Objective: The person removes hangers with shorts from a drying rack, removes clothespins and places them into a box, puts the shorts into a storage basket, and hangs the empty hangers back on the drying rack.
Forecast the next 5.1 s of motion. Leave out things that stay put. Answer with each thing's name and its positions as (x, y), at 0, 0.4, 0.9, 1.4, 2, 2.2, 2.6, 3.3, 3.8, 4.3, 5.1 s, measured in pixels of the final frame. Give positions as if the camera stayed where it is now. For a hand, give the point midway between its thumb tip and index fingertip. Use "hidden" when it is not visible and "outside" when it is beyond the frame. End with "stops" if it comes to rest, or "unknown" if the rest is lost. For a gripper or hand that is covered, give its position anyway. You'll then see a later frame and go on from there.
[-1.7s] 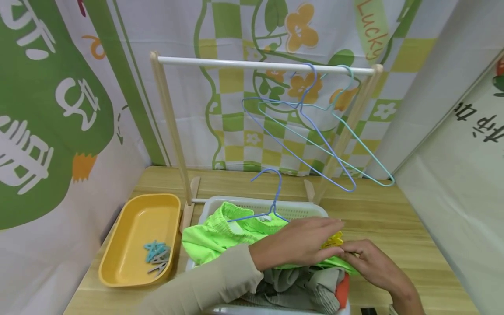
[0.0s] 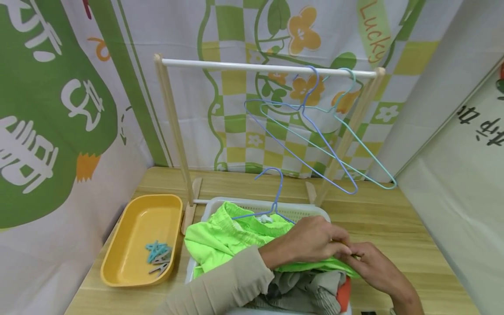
yellow clothespin: (336, 234) (334, 229) (284, 213) (227, 213) (166, 219) (156, 226) (155, 238) (163, 246) stops
neon green shorts: (252, 238) (252, 234) (265, 250) (263, 247) (263, 247) (263, 247) (263, 247) (262, 247) (267, 247) stops
left hand: (352, 250) (343, 235) (298, 217) (238, 214) (179, 217) (171, 222) (169, 235) (193, 229) (212, 228) (221, 233) (235, 234)
right hand: (338, 255) (333, 251) (333, 250) (333, 251) (334, 250) (334, 251) (334, 251) (334, 250) (337, 248) (339, 245) (337, 242)

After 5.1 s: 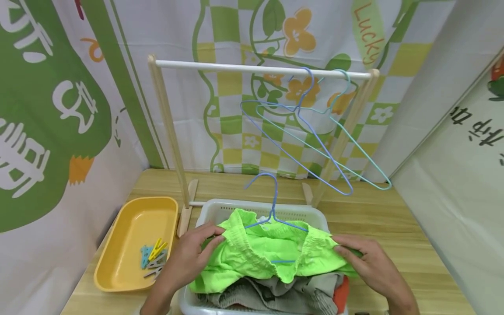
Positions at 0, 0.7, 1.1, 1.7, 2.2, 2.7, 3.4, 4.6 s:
neon green shorts: (267, 250) (269, 251) (271, 249) (277, 243) (264, 243) (264, 248) stops
blue wire hanger: (272, 224) (276, 230) (266, 226) (257, 214) (235, 174) (256, 201) (274, 236) (327, 217)
left hand: (231, 236) (231, 238) (223, 234) (214, 230) (201, 216) (212, 223) (232, 237) (220, 246)
right hand: (333, 243) (331, 243) (347, 237) (369, 233) (366, 236) (367, 232) (355, 240) (405, 243)

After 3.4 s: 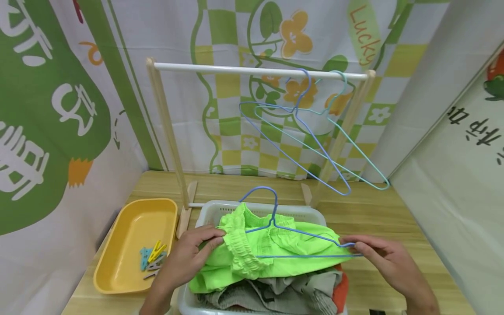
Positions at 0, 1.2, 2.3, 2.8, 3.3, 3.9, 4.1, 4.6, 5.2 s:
blue wire hanger: (273, 236) (326, 217) (299, 159) (293, 138) (294, 128) (288, 128) (281, 133) (280, 134) (276, 133)
left hand: (231, 238) (219, 247) (235, 268) (233, 268) (232, 267) (233, 265) (233, 262) (216, 238) (199, 236)
right hand: (353, 240) (403, 243) (369, 194) (358, 174) (352, 160) (344, 158) (339, 162) (340, 176) (345, 237)

